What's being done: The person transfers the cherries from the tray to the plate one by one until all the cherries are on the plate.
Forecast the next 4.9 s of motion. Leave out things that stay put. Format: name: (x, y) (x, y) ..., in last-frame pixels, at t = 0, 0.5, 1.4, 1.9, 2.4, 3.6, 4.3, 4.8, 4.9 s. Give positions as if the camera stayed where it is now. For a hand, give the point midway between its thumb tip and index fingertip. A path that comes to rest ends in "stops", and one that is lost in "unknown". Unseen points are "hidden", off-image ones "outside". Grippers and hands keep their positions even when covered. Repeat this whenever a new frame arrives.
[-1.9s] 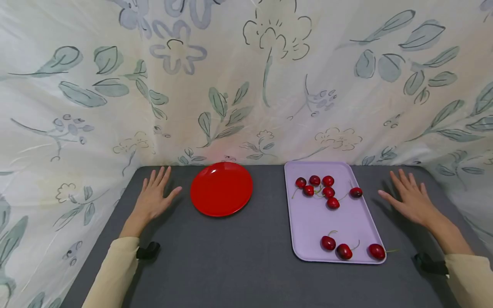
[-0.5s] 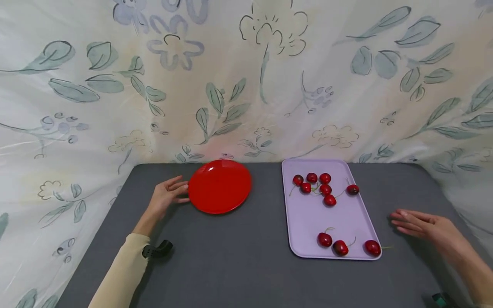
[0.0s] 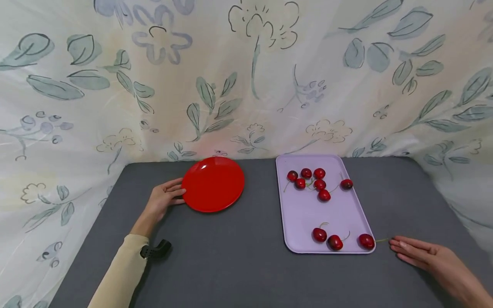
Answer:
dark red cherry: (366, 241) (366, 241) (367, 239) (350, 218) (314, 196) (259, 151) (222, 156) (206, 170) (204, 170)
right hand: (401, 241) (385, 242) (384, 235) (366, 211) (327, 189) (275, 146) (236, 150) (217, 162) (216, 164)

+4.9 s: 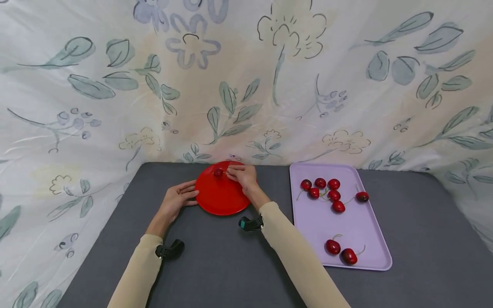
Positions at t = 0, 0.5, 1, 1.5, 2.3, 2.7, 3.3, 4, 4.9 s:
right hand: (231, 167) (229, 170) (228, 172) (232, 172) (274, 158) (297, 183) (329, 200) (369, 227) (362, 251)

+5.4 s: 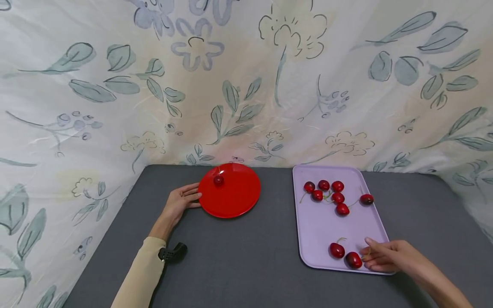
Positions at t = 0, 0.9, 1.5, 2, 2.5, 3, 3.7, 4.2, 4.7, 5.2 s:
dark red cherry: (354, 260) (352, 255) (348, 242) (333, 211) (311, 195) (284, 179) (249, 174) (239, 169) (231, 169) (220, 172)
right hand: (367, 250) (367, 250) (364, 238) (349, 210) (327, 193) (300, 177) (263, 170) (252, 165) (243, 164) (232, 168)

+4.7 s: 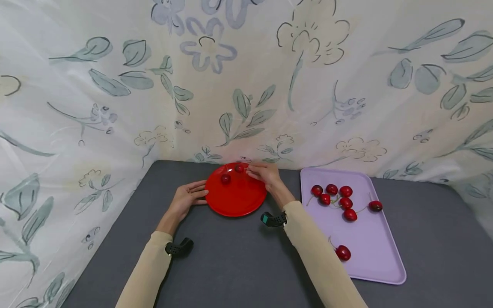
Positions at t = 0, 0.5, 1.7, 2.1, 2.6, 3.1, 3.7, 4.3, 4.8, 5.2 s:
dark red cherry: (239, 169) (228, 172) (227, 176) stops
right hand: (251, 165) (240, 169) (246, 171) (252, 163) (279, 170) (306, 197) (334, 232) (334, 248) (330, 250) (326, 252)

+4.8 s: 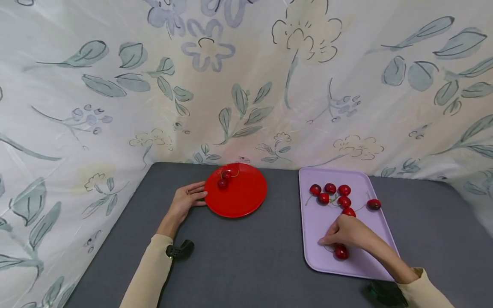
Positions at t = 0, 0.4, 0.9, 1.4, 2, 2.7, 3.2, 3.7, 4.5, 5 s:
dark red cherry: (340, 252) (340, 252) (340, 252) (338, 250) (335, 244) (336, 239) (316, 223) (277, 203) (237, 184) (221, 187)
right hand: (326, 246) (322, 248) (322, 251) (328, 258) (324, 253) (326, 232) (318, 213) (286, 191) (251, 176) (234, 178)

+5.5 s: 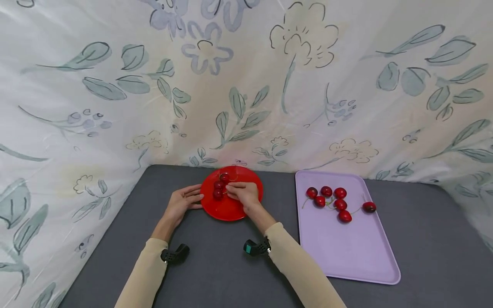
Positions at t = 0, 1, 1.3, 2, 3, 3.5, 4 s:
right hand: (229, 184) (230, 188) (232, 181) (265, 160) (328, 173) (352, 192) (367, 205)

